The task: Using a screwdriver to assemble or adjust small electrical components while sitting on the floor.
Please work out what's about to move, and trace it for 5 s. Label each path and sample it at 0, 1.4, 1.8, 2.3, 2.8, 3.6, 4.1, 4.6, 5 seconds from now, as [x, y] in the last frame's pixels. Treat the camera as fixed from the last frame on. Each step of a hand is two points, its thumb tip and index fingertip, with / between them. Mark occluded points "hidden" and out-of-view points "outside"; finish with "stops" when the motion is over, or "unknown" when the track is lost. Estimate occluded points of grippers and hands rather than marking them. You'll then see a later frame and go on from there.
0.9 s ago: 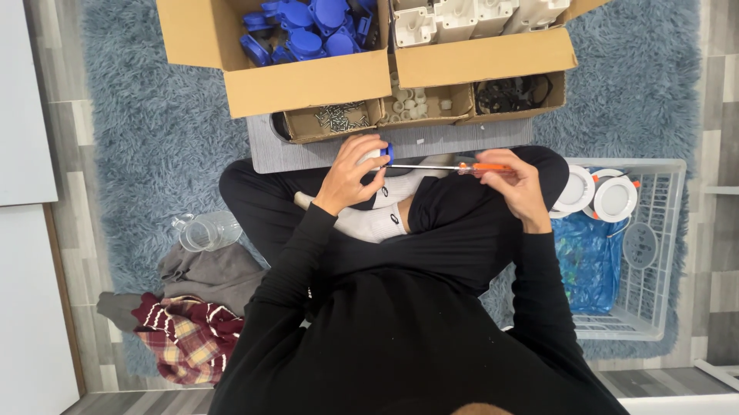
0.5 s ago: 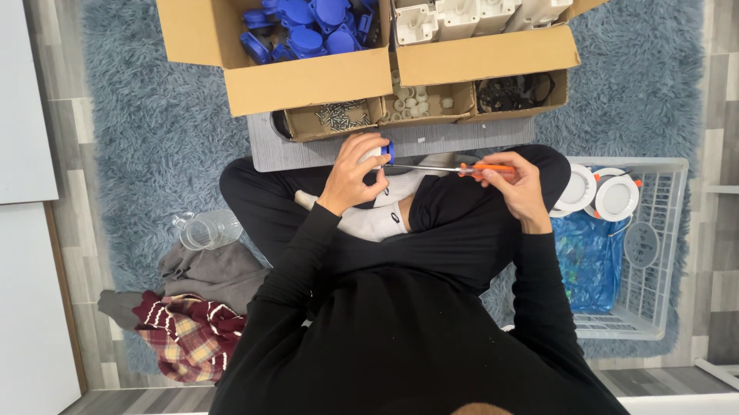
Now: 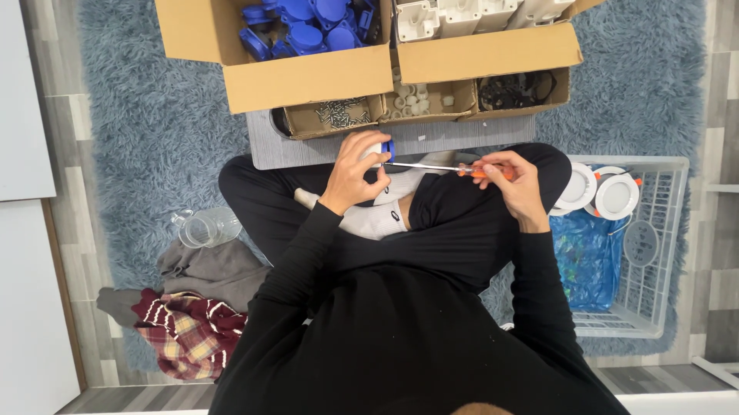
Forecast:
orange-handled screwdriver: [458, 169] [459, 168] [458, 169] [460, 169] [465, 169] [473, 165] [468, 158] [469, 163] [467, 168]
left hand: [382, 166]/[390, 157] [384, 165]/[391, 157] [385, 165]/[392, 158] [388, 163]/[392, 157] [393, 159]/[396, 152] [356, 126]/[350, 122] [393, 162]/[383, 127] [393, 170]/[392, 153] [399, 171]/[393, 161]
right hand: [486, 166]/[484, 156] [480, 169]/[485, 158] [486, 165]/[483, 158] [491, 167]/[483, 164] [499, 166]/[491, 163] [512, 170]/[501, 160] [511, 164]/[503, 152] [514, 160]/[504, 155] [509, 162]/[500, 158]

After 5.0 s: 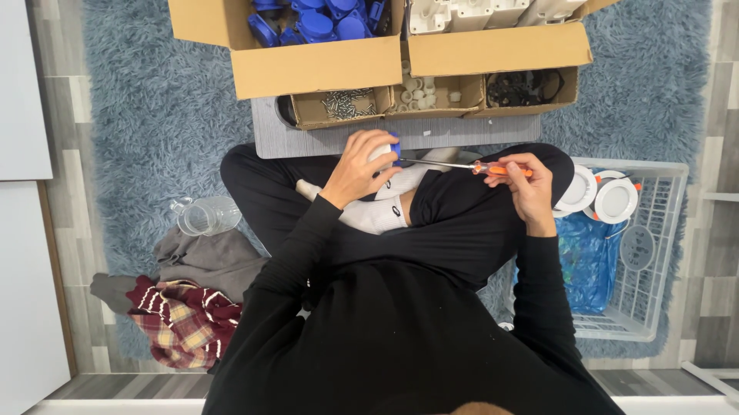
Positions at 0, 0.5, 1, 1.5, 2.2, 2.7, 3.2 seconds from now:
right hand: [513, 163]/[503, 159] [506, 165]/[497, 160] [498, 165]/[488, 162] [492, 169]/[485, 162] [496, 164]/[490, 157] [492, 167]/[490, 157] [494, 168]/[485, 167]

